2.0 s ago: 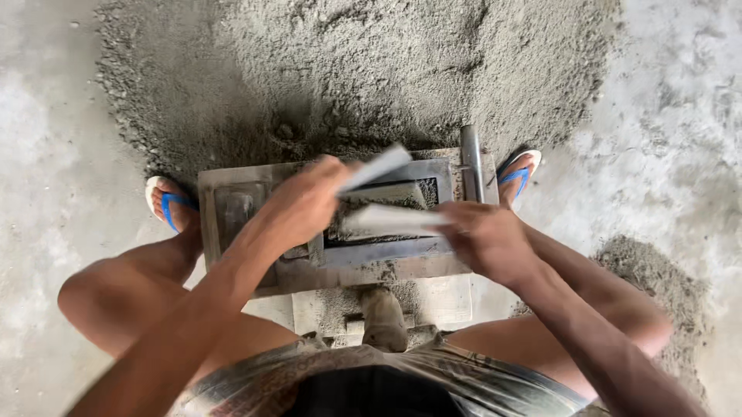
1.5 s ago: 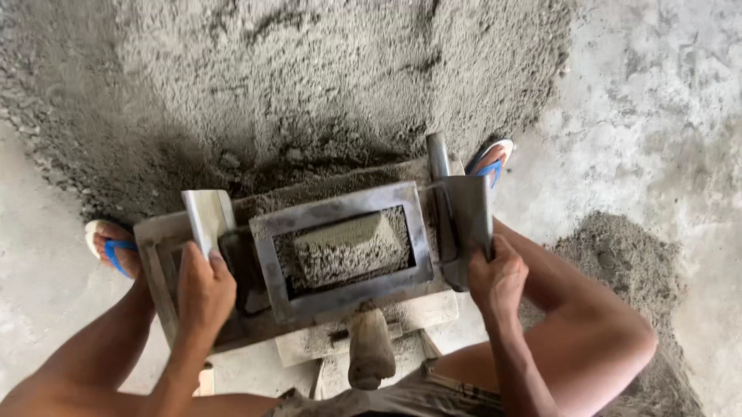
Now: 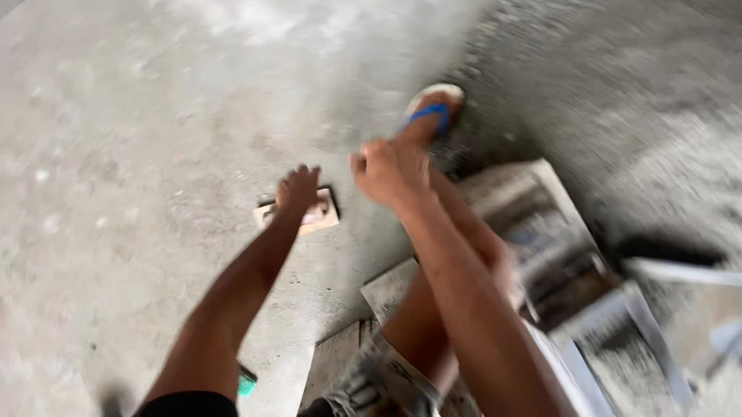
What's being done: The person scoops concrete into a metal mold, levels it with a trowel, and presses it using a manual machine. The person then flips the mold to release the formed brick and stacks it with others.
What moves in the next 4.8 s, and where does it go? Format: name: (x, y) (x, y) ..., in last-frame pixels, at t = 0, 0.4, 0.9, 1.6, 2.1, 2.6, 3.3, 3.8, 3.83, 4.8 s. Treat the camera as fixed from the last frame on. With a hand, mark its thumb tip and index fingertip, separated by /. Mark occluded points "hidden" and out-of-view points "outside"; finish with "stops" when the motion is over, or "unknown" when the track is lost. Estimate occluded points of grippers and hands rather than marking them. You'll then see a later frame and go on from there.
wooden tamper block with handle: (298, 212) (312, 202) (628, 286) (594, 356) (572, 343) (576, 336) (560, 335) (565, 324) (565, 324) (564, 334)
left hand: (327, 208)/(321, 174) (320, 210)/(323, 195) outside outside outside (588, 394)/(650, 358) (579, 380)/(644, 357) (586, 387)/(647, 360) (584, 388)/(647, 359) outside
right hand: (363, 164)/(376, 172) (370, 186)/(373, 186) outside outside outside outside outside outside outside outside

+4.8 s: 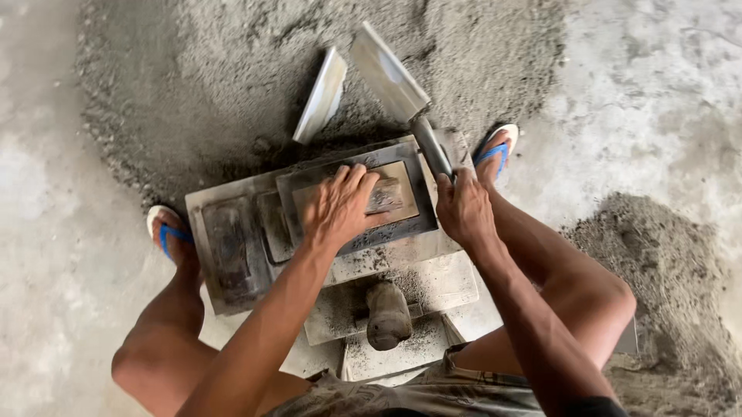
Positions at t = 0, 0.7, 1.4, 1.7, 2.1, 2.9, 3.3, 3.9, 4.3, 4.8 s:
wooden tamper block with handle: (357, 199) (201, 192) (232, 352) (219, 372) stops
clean grey metal scraper: hidden hidden hidden hidden hidden hidden (675, 362) (675, 362) (634, 356) outside
left hand: (394, 229)/(371, 191) (219, 252)/(180, 215) (215, 356)/(186, 349) (157, 258)/(129, 240) (388, 223)/(389, 185) (729, 345)/(722, 317) (653, 319)/(643, 317) (657, 292)/(651, 288) (684, 313)/(679, 300) (701, 373)/(699, 364)
right hand: (437, 183)/(448, 199) (206, 262)/(179, 209) (176, 379)/(159, 347) (215, 289)/(192, 262) (397, 192)/(407, 157) (633, 330)/(636, 329) (621, 308)/(616, 308) (626, 332)/(618, 332) (624, 331)/(628, 330) outside

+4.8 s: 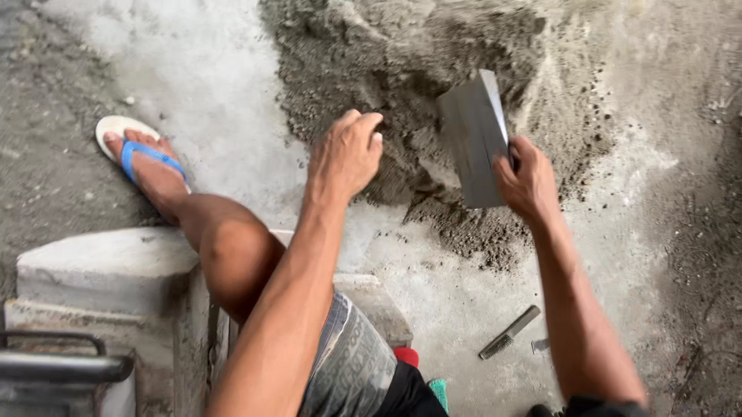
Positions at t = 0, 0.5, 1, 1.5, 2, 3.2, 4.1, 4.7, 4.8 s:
clean grey metal scraper: (477, 139) (440, 157) (462, 135) (67, 239) outside outside (56, 406) outside outside
left hand: (375, 144)/(379, 127) (382, 144)/(385, 128) (345, 131)/(351, 106) outside outside outside outside outside outside
right hand: (487, 168)/(489, 156) (427, 157)/(431, 164) (447, 156)/(466, 160) (119, 291)/(143, 274) outside outside outside/(47, 378) outside outside

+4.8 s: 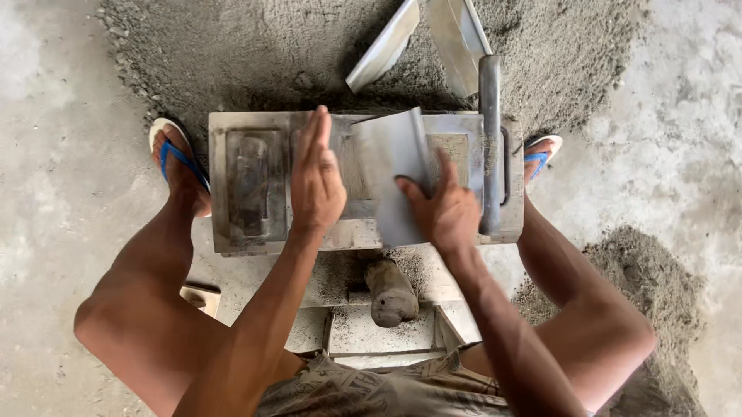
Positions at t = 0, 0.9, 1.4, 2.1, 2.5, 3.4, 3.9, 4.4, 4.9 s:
steel pipe: (490, 145) (490, 145) (490, 145) (490, 145) (490, 145) (490, 145) (490, 145) (490, 145) (494, 204)
clean grey metal scraper: (394, 176) (466, 146) (408, 165) (610, 177) outside hidden hidden (631, 370) (631, 370)
dark metal press plate with raised grip: (255, 185) (255, 185) (255, 185) (255, 185) (255, 185) (255, 185) (252, 183) (398, 169) (414, 169)
left hand: (324, 159)/(324, 121) (365, 160)/(367, 127) (299, 168)/(304, 121) (495, 148)/(505, 144) (706, 315)/(711, 309) (330, 175)/(330, 158) (271, 185)/(234, 187) (408, 190)/(391, 156) (433, 198)/(420, 165)
right hand: (395, 189)/(435, 160) (477, 163)/(494, 139) (415, 189)/(443, 178) (621, 190)/(648, 181) outside (445, 210)/(438, 187) (521, 200)/(528, 202) (524, 226)/(528, 212) (527, 192)/(520, 190)

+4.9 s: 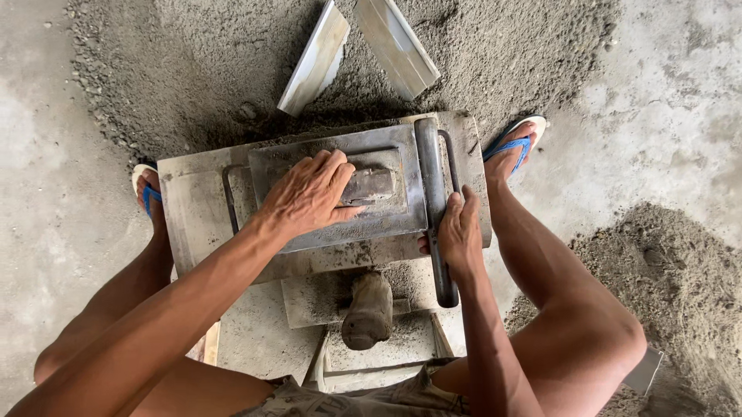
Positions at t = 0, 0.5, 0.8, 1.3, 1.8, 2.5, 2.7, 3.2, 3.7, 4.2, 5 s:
steel pipe: (437, 212) (446, 246) (371, 224) (341, 267) (335, 237) (353, 262) (355, 235) (370, 266) (469, 185) (455, 179) (455, 179)
rectangular metal brick mold with handles: (339, 189) (339, 189) (339, 189) (339, 189) (339, 189) (339, 189) (339, 189) (339, 189) (344, 198) (349, 194) (354, 261)
dark metal press plate with raised grip: (344, 186) (342, 184) (330, 192) (333, 186) (332, 180) (339, 187) (335, 184) (340, 183) (343, 195) (344, 196) (349, 271)
left hand: (361, 217)/(346, 183) (371, 216)/(356, 166) (333, 242)/(310, 173) (319, 247)/(293, 181) (319, 248)/(294, 178) (319, 243)/(294, 177) (320, 244)/(291, 181) (321, 240)/(289, 181) (229, 175)/(240, 186) (230, 179)/(245, 192) (282, 184)/(270, 195)
right hand: (459, 199)/(462, 193) (457, 227)/(457, 204) (344, 229)/(358, 222) (314, 232)/(326, 239) (304, 222)/(326, 254) (334, 221)/(335, 251) (333, 224)/(350, 234) (356, 226)/(351, 251) (456, 185)/(470, 171) (441, 142)/(438, 142) (463, 281)/(452, 281)

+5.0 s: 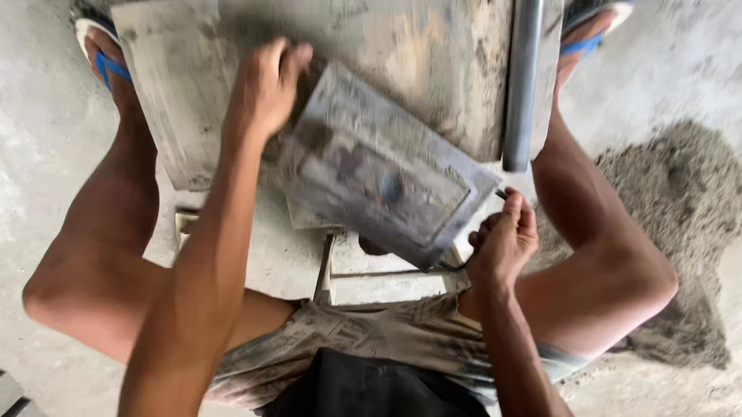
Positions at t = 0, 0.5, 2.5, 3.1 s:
rectangular metal brick mold with handles: (388, 168) (394, 240) (380, 211) (380, 211)
dark metal press plate with raised grip: (385, 180) hidden (169, 105) (174, 120)
left hand: (303, 58)/(282, 75) (302, 211)/(310, 225) (185, 79)/(139, 86) (260, 168)/(268, 173)
right hand: (519, 200)/(504, 198) (500, 195)/(482, 205) (278, 109)/(238, 111) (486, 193)/(475, 174)

